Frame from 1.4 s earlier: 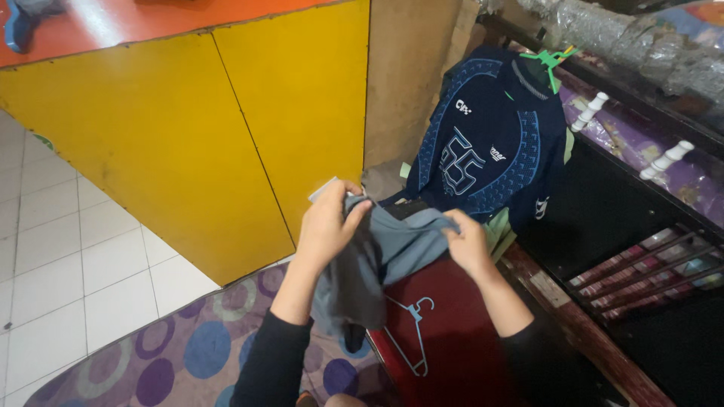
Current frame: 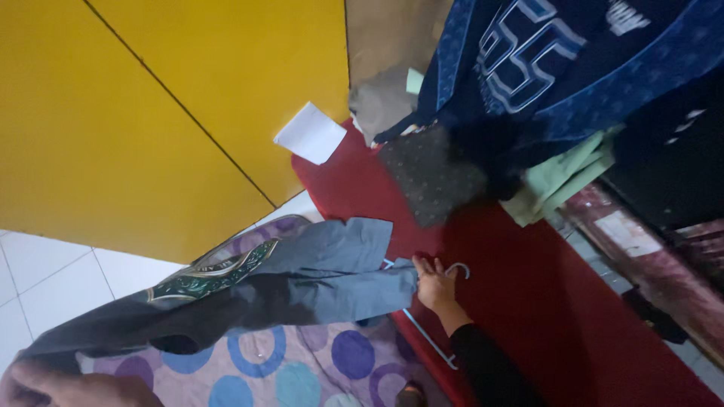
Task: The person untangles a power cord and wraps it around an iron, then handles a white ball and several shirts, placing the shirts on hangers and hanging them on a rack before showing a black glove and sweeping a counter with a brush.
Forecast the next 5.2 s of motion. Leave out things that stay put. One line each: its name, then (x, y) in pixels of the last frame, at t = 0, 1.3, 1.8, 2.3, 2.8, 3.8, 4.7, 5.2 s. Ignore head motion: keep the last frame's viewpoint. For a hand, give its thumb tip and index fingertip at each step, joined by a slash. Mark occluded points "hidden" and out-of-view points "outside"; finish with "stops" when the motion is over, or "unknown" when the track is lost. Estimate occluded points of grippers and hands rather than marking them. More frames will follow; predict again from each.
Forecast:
grey long-sleeved shirt: (243, 292) outside outside hidden hidden hidden hidden hidden

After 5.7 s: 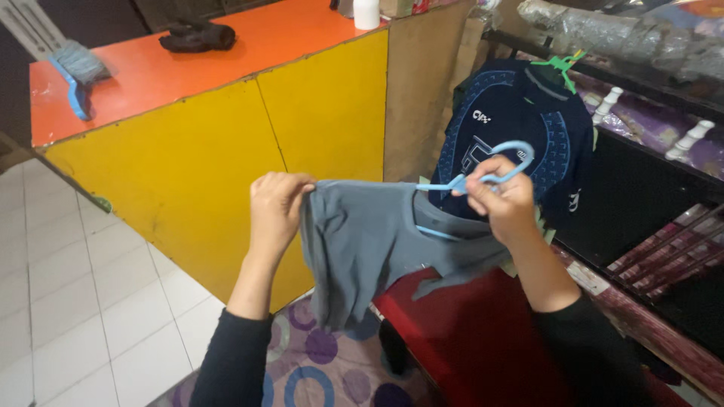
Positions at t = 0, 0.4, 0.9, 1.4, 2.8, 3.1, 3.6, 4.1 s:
grey long-sleeved shirt: (373, 243) (367, 257) (368, 283) (364, 288) (368, 268) (424, 244) (507, 172) (508, 159)
light blue plastic hanger: (455, 192) (426, 192) (407, 216) (411, 218) (381, 181) (444, 157) (556, 88) (519, 90)
left hand: (310, 187)/(309, 184) (322, 190)/(323, 178) (353, 225)/(357, 243) (355, 231)/(347, 226) (299, 190)/(293, 186) (373, 159)/(369, 153) (492, 126)/(498, 104) (526, 116)/(519, 111)
right hand: (470, 182)/(476, 177) (437, 185)/(442, 180) (416, 208)/(421, 201) (415, 212)/(421, 204) (486, 217)/(489, 176) (508, 203)/(509, 194) (585, 133)/(589, 135) (540, 132)/(540, 134)

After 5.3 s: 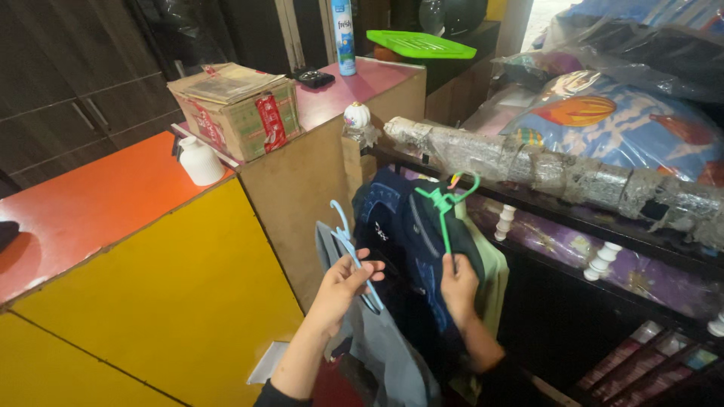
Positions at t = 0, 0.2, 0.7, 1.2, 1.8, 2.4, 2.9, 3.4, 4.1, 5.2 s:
grey long-sleeved shirt: (379, 345) (381, 349) (384, 366) outside outside outside outside outside outside outside
light blue plastic hanger: (353, 254) (352, 251) (355, 233) (369, 227) (429, 246) (495, 308) (705, 275) (722, 245) outside (503, 397)
navy jersey on green hanger: (413, 254) (402, 284) (429, 328) (286, 278) outside outside outside outside outside outside
left hand: (368, 265)/(368, 252) (369, 267)/(366, 251) (374, 259)/(367, 234) (407, 331)/(384, 263) outside outside outside (609, 373)/(580, 345) (456, 403)/(454, 379) outside
right hand: (446, 254)/(447, 258) (420, 269)/(424, 268) (410, 291)/(411, 281) (434, 308)/(432, 294) outside outside outside outside outside outside

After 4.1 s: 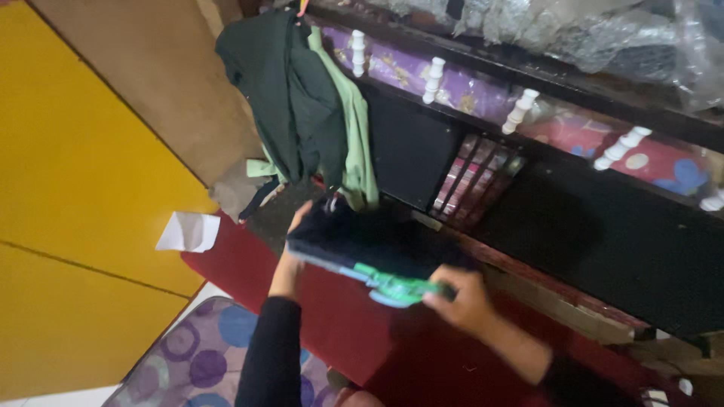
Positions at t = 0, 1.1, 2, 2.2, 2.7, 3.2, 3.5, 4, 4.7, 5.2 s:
grey long-sleeved shirt: (322, 263) (346, 251) stops
light blue plastic hanger: (390, 294) (389, 235) stops
navy jersey on green hanger: (373, 237) (436, 329) stops
dark green shirt on pink hanger: (288, 96) (288, 96) (288, 96) (288, 96) (288, 96) (288, 96) (288, 96) (288, 96) (301, 93) (310, 109)
left hand: (314, 221)/(317, 205) (294, 265)/(269, 244) (283, 126)/(270, 95) (282, 71)/(273, 45) (312, 5)/outside outside outside (302, 16)/outside (306, 27)/(284, 12) (306, 39)/(287, 14)
right hand: (423, 295)/(429, 292) (422, 271)/(430, 249) (340, 101)/(342, 69) (336, 56)/(343, 17) (346, 24)/outside (357, 37)/(359, 11) (352, 33)/(356, 9) (358, 37)/(358, 10) (357, 45)/(359, 12) (356, 49)/(358, 10)

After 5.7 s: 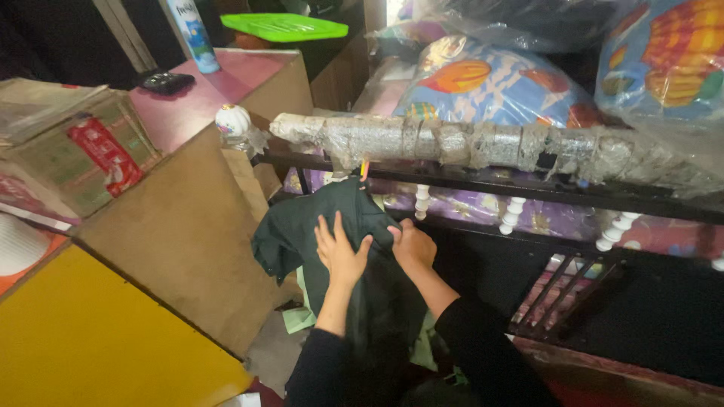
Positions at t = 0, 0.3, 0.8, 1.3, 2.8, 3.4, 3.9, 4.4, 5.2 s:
dark green shirt on pink hanger: (345, 254) (337, 230) (393, 333) outside outside outside outside outside outside
light green shirt on yellow hanger: (424, 339) (412, 334) (411, 278) (479, 386) outside outside outside outside outside
left hand: (369, 239)/(334, 213) (340, 249)/(307, 225) (363, 272)/(344, 248) (448, 358)/(433, 348) outside outside outside outside outside
right hand: (390, 226)/(403, 228) (398, 214)/(408, 219) (427, 296)/(441, 290) outside outside outside outside outside outside

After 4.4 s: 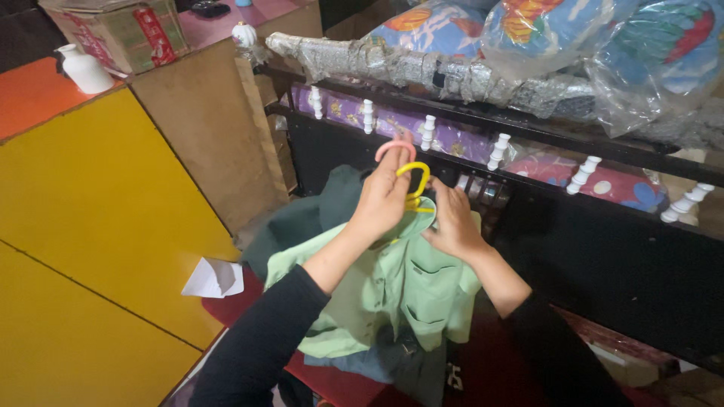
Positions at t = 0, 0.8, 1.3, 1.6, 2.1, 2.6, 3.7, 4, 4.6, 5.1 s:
dark green shirt on pink hanger: (305, 220) (387, 146) (408, 101) (396, 203) (355, 318) hidden hidden hidden hidden hidden
light green shirt on yellow hanger: (390, 283) (419, 267) (434, 208) (411, 259) (388, 314) (392, 313) (385, 315) stops
left hand: (403, 172)/(406, 139) (379, 185)/(357, 112) (356, 129)/(365, 110) (347, 222)/(356, 210) (320, 349)/(322, 335) (354, 266)/(360, 251) (388, 251)/(382, 216) (368, 250)/(345, 210) (259, 277)/(226, 258) (110, 314)/(70, 301)
right hand: (423, 228)/(430, 183) (452, 183)/(465, 162) (501, 146)/(504, 133) (446, 249)/(454, 227) (391, 366)/(395, 351) (425, 298)/(432, 269) (417, 243)/(430, 208) (388, 237)/(406, 197) (284, 260)/(288, 225) (151, 294)/(153, 257)

